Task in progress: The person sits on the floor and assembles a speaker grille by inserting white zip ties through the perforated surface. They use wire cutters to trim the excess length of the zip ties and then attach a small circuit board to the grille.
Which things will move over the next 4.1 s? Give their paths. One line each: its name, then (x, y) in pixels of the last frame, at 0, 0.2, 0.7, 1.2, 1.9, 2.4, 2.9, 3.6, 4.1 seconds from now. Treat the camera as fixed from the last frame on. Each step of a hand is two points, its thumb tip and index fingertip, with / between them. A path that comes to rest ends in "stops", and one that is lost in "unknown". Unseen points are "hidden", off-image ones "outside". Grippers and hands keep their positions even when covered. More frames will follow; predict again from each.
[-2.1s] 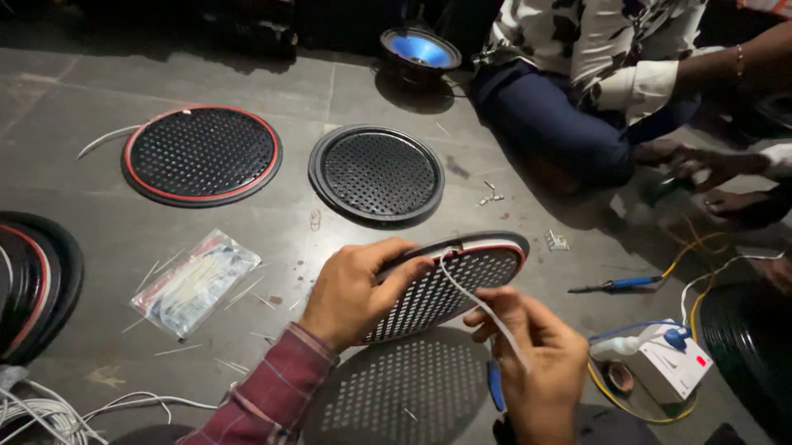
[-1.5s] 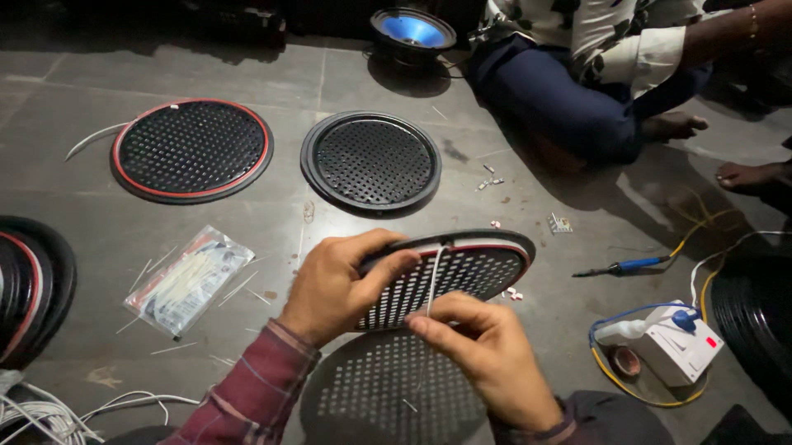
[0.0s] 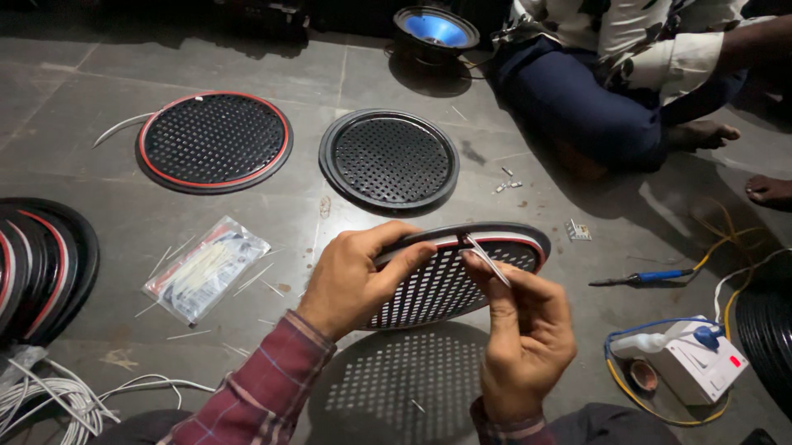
black perforated speaker grille with red and white trim: (448, 279) (449, 278) (440, 275) (429, 291) (436, 288) (466, 274) (479, 302) (385, 356) (383, 354)
short white lead wire: (490, 263) (493, 264) (472, 265) (461, 283) (474, 267) (471, 265) (469, 263) (410, 312) (402, 313)
left hand: (430, 249)/(426, 240) (432, 251)/(427, 243) (426, 244)/(424, 230) (418, 268)/(414, 275) (430, 272)/(443, 270) (438, 282)/(440, 283) (429, 283)/(422, 287) (383, 344)/(380, 342) (378, 344)/(370, 343)
right hand: (496, 280)/(503, 267) (501, 283)/(507, 271) (471, 291)/(477, 284) (463, 280)/(470, 266) (408, 302)/(521, 253) (411, 310)/(497, 262) (510, 321)/(520, 269) (451, 301)/(458, 288) (500, 359)/(531, 342)

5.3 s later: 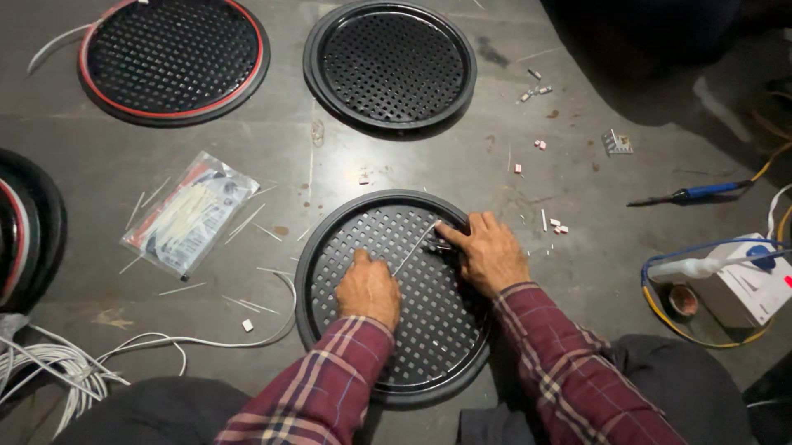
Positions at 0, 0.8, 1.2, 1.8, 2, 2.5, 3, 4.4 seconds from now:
black perforated speaker grille with red and white trim: (398, 294) (398, 294) (398, 294) (389, 297) (386, 277) (400, 262) (424, 305) (424, 305)
blue-handled wire cutters: (453, 250) (451, 251) (458, 249) (458, 242) (515, 252) (495, 216) (457, 306) (438, 291)
short white lead wire: (415, 248) (411, 253) (410, 256) (412, 248) (412, 245) (399, 240) (407, 237) (413, 241)
left hand: (390, 279)/(383, 279) (393, 284)/(385, 283) (388, 288)/(382, 286) (403, 269)/(394, 264) (399, 275)/(388, 269) (415, 278)/(398, 275) (431, 265)/(430, 269) (423, 255)/(418, 254)
right hand: (465, 254)/(438, 224) (465, 245)/(434, 222) (463, 246)/(433, 223) (448, 237)/(431, 225) (485, 272)/(493, 245) (479, 237)/(482, 216) (463, 339)/(454, 298) (447, 334)/(429, 290)

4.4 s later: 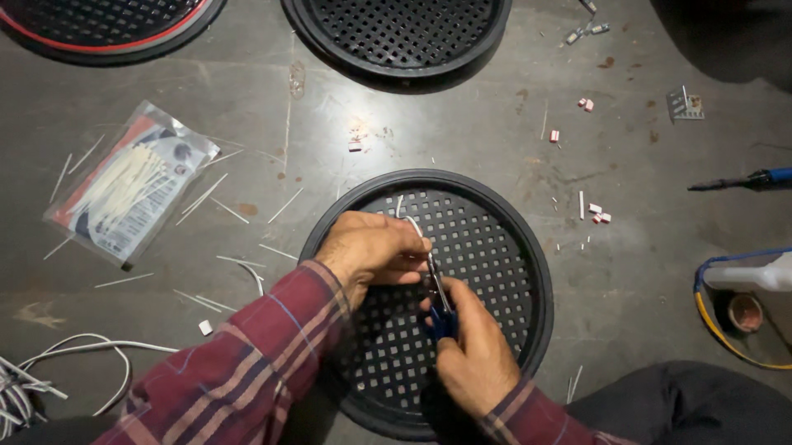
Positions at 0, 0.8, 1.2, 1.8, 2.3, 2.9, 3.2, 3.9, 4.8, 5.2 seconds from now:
blue-handled wire cutters: (442, 309) (439, 309) (440, 301) (442, 295) (443, 295) stops
right hand: (450, 340)/(431, 285) (450, 337)/(432, 280) (449, 333)/(430, 281) (451, 327)/(435, 279) (453, 325)/(436, 276) (453, 321)/(437, 276) (455, 322)/(439, 276) (455, 320)/(441, 272) (457, 320)/(443, 270) (457, 317)/(438, 279)

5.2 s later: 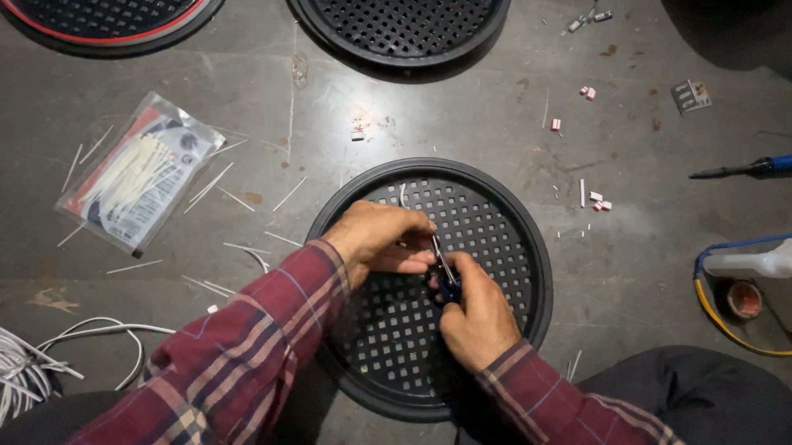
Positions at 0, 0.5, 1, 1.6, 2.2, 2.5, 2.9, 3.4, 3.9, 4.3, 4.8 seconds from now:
blue-handled wire cutters: (448, 278) (436, 296) (454, 282) (460, 263) (457, 267) (456, 257) (453, 257) (473, 259) (461, 255) (460, 246) (462, 245)
short white lead wire: (411, 209) (420, 222) (429, 214) (431, 212) (434, 218) (427, 214) (410, 209) (409, 214) (413, 198) (407, 201) (408, 203)
left hand: (429, 224)/(429, 234) (397, 217)/(406, 204) (442, 224)/(444, 208) (453, 219)/(447, 213) (453, 222)/(448, 215) (449, 224)/(448, 217) (441, 229)/(447, 218) (440, 223)/(444, 214) (443, 206)/(442, 194) (450, 216)/(453, 200) (453, 218)/(456, 202)
right hand: (458, 304)/(440, 266) (443, 321)/(421, 286) (457, 313)/(443, 266) (466, 292)/(460, 241) (452, 287)/(455, 248) (439, 271)/(438, 248) (435, 265)/(435, 245) (452, 267)/(456, 244) (448, 267)/(464, 229) (448, 262)/(464, 222) (452, 257)/(463, 220)

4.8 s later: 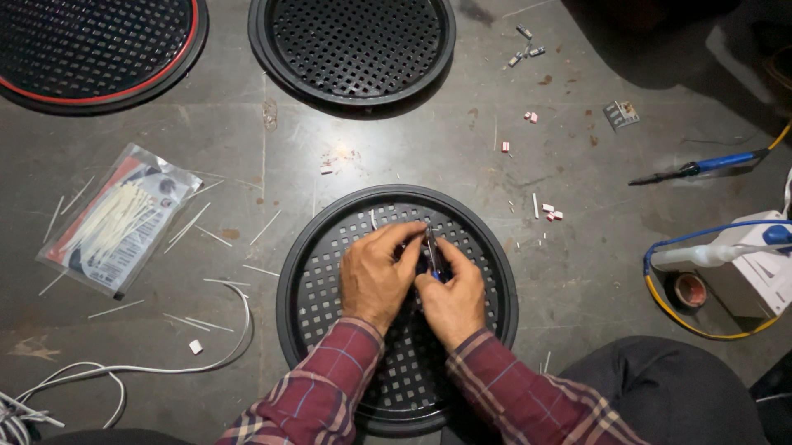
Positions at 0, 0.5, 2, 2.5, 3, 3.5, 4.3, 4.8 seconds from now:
blue-handled wire cutters: (433, 262) (435, 265) (383, 301) (403, 309) (426, 316) (418, 337) (422, 333) (418, 319)
short white lead wire: (377, 227) (379, 228) (387, 243) stops
long coiled white cable: (111, 370) (111, 370) (111, 370) (83, 362) (48, 353) (58, 347) stops
left hand: (419, 237)/(421, 223) (418, 242)/(421, 228) (295, 290)/(302, 265) outside (353, 298)/(354, 283) (361, 308)/(357, 299) (368, 304)/(362, 295) (364, 295)/(363, 283)
right hand: (424, 274)/(432, 239) (427, 272)/(429, 243) (388, 331)/(348, 289) (408, 343)/(358, 300) (447, 352)/(387, 309) (434, 373)/(376, 325) (432, 365)/(394, 309) (423, 351)/(379, 310)

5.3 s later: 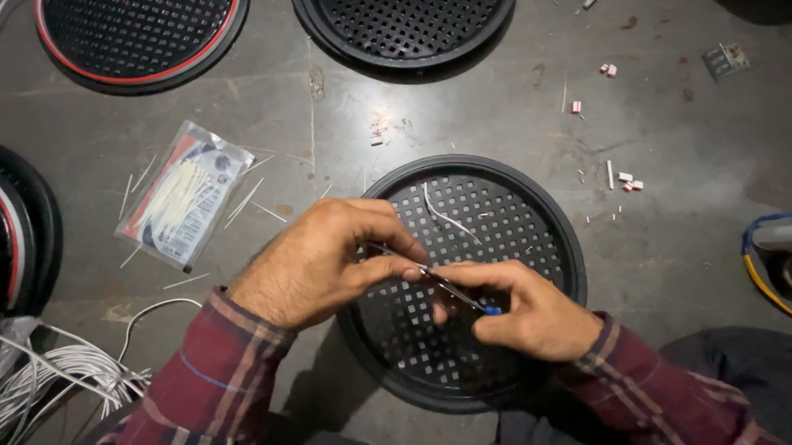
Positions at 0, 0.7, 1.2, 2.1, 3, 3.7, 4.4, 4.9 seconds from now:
blue-handled wire cutters: (468, 298) (467, 300) (466, 296) (471, 266) (474, 265) (495, 260) (489, 251) (493, 249)
long coiled white cable: (136, 318) (133, 321) (134, 320) (166, 301) (215, 367) (218, 361) (219, 357) (216, 354)
left hand: (416, 276)/(418, 259) (426, 285)/(425, 267) (415, 267)/(418, 257) (427, 226)/(422, 217) (456, 231)/(451, 230) (449, 221)/(445, 219) (475, 207)/(472, 200) (481, 211)/(479, 199)
right hand: (476, 334)/(427, 278) (477, 334)/(431, 281) (476, 332)/(425, 290) (473, 300)/(442, 246) (461, 291)/(441, 239) (472, 280)/(462, 227) (476, 276)/(468, 217) (481, 275)/(471, 216)

